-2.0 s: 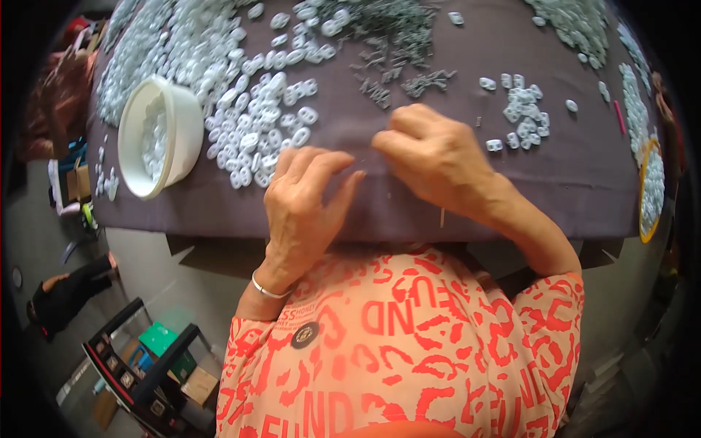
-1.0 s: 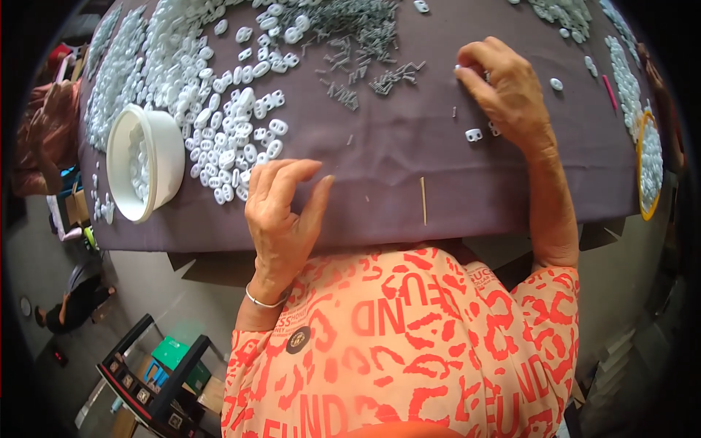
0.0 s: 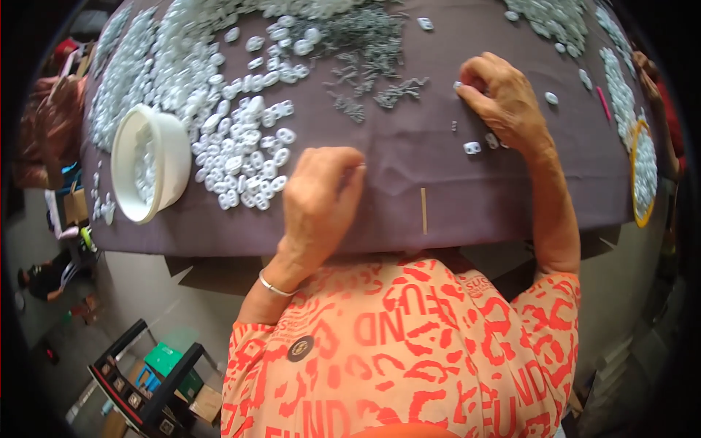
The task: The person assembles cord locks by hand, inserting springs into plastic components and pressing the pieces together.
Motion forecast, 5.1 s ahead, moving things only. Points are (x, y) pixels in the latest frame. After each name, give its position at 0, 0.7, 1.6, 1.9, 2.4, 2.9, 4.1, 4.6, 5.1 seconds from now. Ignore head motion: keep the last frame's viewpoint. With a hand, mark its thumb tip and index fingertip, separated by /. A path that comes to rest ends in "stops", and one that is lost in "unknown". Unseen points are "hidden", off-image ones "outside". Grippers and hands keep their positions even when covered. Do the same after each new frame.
white two-hole cord lock piece: (458, 87) (371, 139) (372, 140) (368, 143) (368, 147) (363, 147) (378, 133) stops
small metal spring: (363, 166) (358, 155) (367, 153) (366, 153) stops
left hand: (353, 170)/(351, 162) (346, 160)/(337, 144) (360, 159)/(349, 140) (360, 158)/(346, 140) (359, 162)/(347, 146) (355, 162)/(345, 151) (351, 153)/(343, 135) (346, 156)/(341, 147) (352, 155)/(347, 143)
right hand: (466, 85)/(473, 80) (386, 141)/(381, 134) (384, 144)/(382, 143) (380, 148)/(378, 146) (382, 151)/(381, 151) (376, 152)/(377, 151) (384, 135)/(381, 138) stops

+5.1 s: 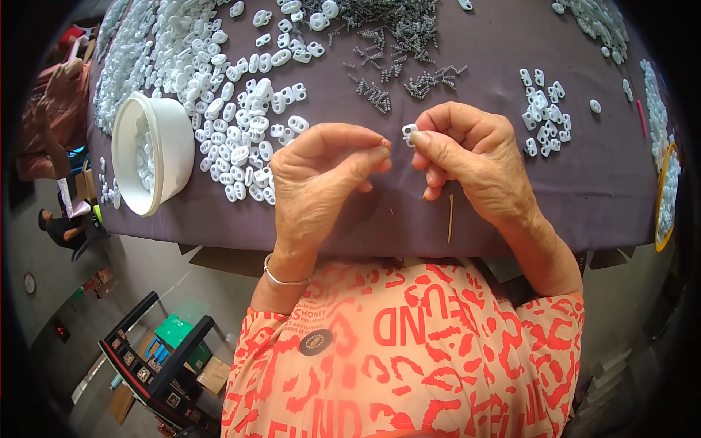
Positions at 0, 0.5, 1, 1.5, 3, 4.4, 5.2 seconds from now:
white two-hole cord lock piece: (410, 134) (438, 98) (470, 71) (474, 65) (404, 141) hidden hidden
left hand: (376, 151)/(371, 136) (365, 138)/(367, 128) (362, 137)/(362, 124) (353, 137)/(355, 124) (383, 150)/(374, 116) (379, 153)/(379, 143) (399, 163)/(405, 156)
right hand: (418, 132)/(413, 136) (450, 99)/(438, 101) (483, 72)/(473, 71) (489, 69)/(479, 65) (413, 144)/(408, 141) (583, 80)/(578, 67) (466, 118)/(458, 100)

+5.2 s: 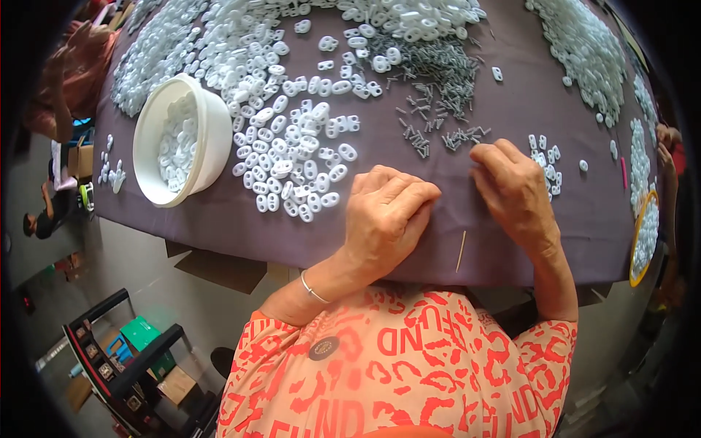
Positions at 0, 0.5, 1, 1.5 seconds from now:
white two-hole cord lock piece: (373, 89) (375, 91) (377, 94) (464, 177)
small metal spring: (478, 172) (478, 172) (446, 174) (412, 178)
left hand: (423, 200)/(432, 195) (431, 203)/(431, 197) (429, 205)/(432, 201) (412, 190)/(410, 180)
right hand: (481, 169)/(478, 155) (363, 74)/(370, 64) (398, 106)/(396, 97) (471, 173)/(463, 157)

